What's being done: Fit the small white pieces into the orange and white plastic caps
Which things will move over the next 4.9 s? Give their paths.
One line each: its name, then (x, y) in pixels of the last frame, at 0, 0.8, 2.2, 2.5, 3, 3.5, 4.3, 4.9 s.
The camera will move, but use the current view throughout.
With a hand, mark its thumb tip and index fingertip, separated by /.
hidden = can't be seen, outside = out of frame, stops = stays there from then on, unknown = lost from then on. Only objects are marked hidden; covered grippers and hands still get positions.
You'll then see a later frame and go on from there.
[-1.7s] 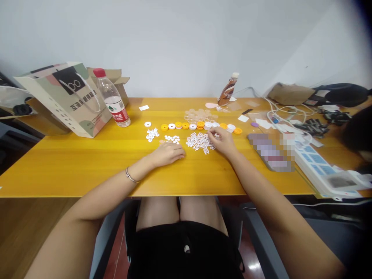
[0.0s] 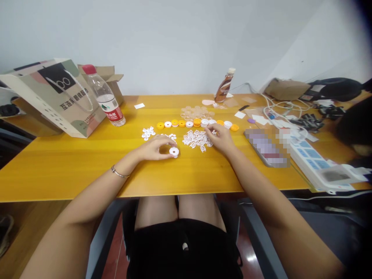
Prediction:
left hand: (173, 155)/(177, 148) (177, 159)/(180, 155) (156, 141)/(154, 146) (157, 141)/(155, 145) (175, 152)/(174, 153) (177, 153)/(177, 153) (176, 154)/(179, 152) (175, 154)/(180, 153)
right hand: (206, 130)/(206, 132) (206, 130)/(205, 133) (195, 139)/(195, 142) (189, 150)/(186, 152) (186, 161)/(176, 159) (185, 160)/(175, 158) (183, 156)/(178, 157) (183, 157)/(178, 152)

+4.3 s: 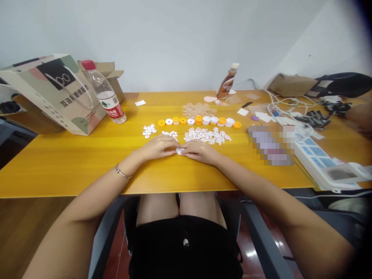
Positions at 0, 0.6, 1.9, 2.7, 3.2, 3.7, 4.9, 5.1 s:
white round plastic cap: (180, 151) (181, 151) (180, 151) (181, 150) (181, 150) (181, 151) (178, 137) (176, 134)
left hand: (177, 152)/(180, 150) (177, 152)/(181, 150) (180, 147)/(180, 146) (176, 150)/(180, 150) (177, 151)/(181, 151) (178, 154)/(180, 153) (177, 138)/(176, 138) (174, 134)/(173, 133)
right hand: (184, 154)/(179, 154) (184, 154)/(179, 149) (183, 156)/(182, 145) (184, 155)/(180, 149) (183, 154)/(179, 150) (183, 155)/(180, 155) (179, 139)/(177, 137) (173, 138)/(174, 131)

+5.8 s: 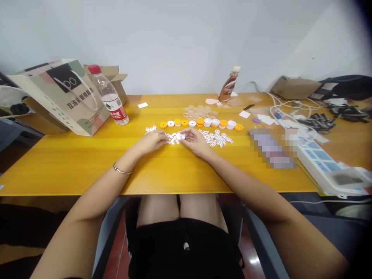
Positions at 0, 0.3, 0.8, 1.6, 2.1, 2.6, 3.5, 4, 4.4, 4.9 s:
left hand: (166, 142)/(168, 144) (167, 144)/(168, 147) (164, 143)/(165, 145) (175, 140)/(173, 138) (176, 139)/(175, 140) (176, 140)/(175, 141) (164, 138)/(165, 137) (167, 139)/(167, 139) (168, 139)/(167, 140) (170, 136)/(170, 135)

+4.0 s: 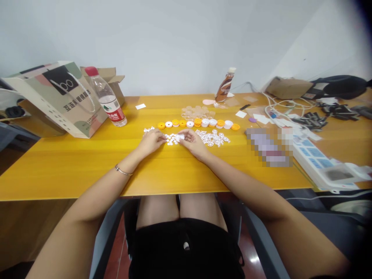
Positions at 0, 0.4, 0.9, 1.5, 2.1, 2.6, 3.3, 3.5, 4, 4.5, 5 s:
white round plastic cap: (181, 137) (180, 139) (177, 139) (175, 141) (174, 144) (174, 144) (174, 145) (174, 144) (192, 124) (207, 117) (202, 118)
orange round plastic cap: (198, 121) (198, 121) (198, 121) (198, 121) (198, 121) (198, 121) (198, 121) (198, 121) (198, 121) (199, 120) (190, 119)
left hand: (166, 140)/(166, 140) (167, 140)/(165, 141) (168, 137)/(168, 135) (172, 137)/(172, 132) (173, 141)/(174, 142) (173, 141)/(172, 142) (174, 141)/(170, 139) (175, 142)/(172, 138) (170, 130)/(171, 129) (194, 123)/(196, 121) (186, 120)/(185, 121)
right hand: (178, 140)/(179, 134) (177, 143)/(178, 136) (175, 144)/(174, 136) (175, 146)/(177, 137) (174, 149)/(175, 140) (173, 149)/(175, 141) (174, 149)/(175, 141) (173, 150)/(174, 141) (191, 130)/(195, 121) (204, 120)/(210, 114) (198, 124)/(204, 117)

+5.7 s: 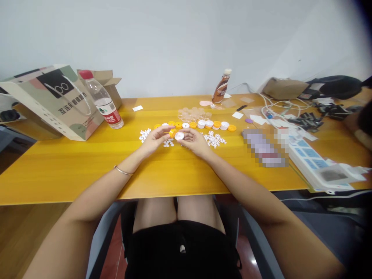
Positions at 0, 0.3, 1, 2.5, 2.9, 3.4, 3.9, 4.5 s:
white round plastic cap: (179, 136) (179, 138) (176, 142) (174, 147) hidden hidden hidden hidden
orange round plastic cap: (173, 133) (176, 137) (176, 140) (173, 144) (180, 158) stops
small patterned white piece: hidden hidden hidden hidden hidden hidden (182, 140) (173, 135)
small patterned white piece: hidden hidden hidden hidden hidden hidden (206, 132) (186, 133)
left hand: (171, 136)/(175, 128) (174, 139)/(180, 132) (171, 143)/(181, 136) (173, 150)/(177, 142) (180, 162)/(185, 157) (180, 145)/(185, 143) (181, 144)/(181, 145) (174, 138)/(174, 137)
right hand: (177, 141)/(180, 133) (177, 143)/(178, 134) (176, 145)/(178, 138) (182, 141)/(183, 135) (212, 129)/(214, 130) (206, 132)/(209, 133) (206, 132)/(207, 131) (185, 133)/(187, 132)

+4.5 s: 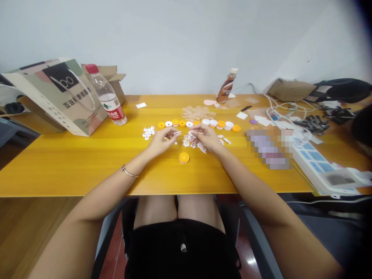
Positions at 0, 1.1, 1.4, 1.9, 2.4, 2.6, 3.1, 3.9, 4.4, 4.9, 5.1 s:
small patterned white piece: (177, 133) (180, 136) (180, 137) (180, 136) (180, 136) (180, 136) (181, 136) (189, 131) stops
small patterned white piece: (191, 132) (181, 137) (182, 137) (181, 137) (181, 137) (182, 136) (182, 136) (189, 131) stops
small patterned white piece: hidden hidden hidden hidden hidden hidden hidden hidden (187, 142) (185, 138) (179, 135)
left hand: (179, 136)/(178, 135) (179, 138)/(182, 136) (180, 138)/(183, 135) (179, 137)/(183, 135) (179, 137)/(182, 135) (179, 137)/(183, 135) (181, 137)/(181, 135) (186, 147)/(189, 144) (187, 145)/(185, 145) (182, 138)/(181, 139) (179, 136)/(177, 136)
right hand: (190, 132)/(192, 130) (180, 141)/(182, 136) (180, 141)/(182, 137) (180, 141)/(182, 138) (181, 140)/(184, 138) (181, 139)/(183, 138) (182, 138)/(185, 138) (189, 132)/(190, 129) stops

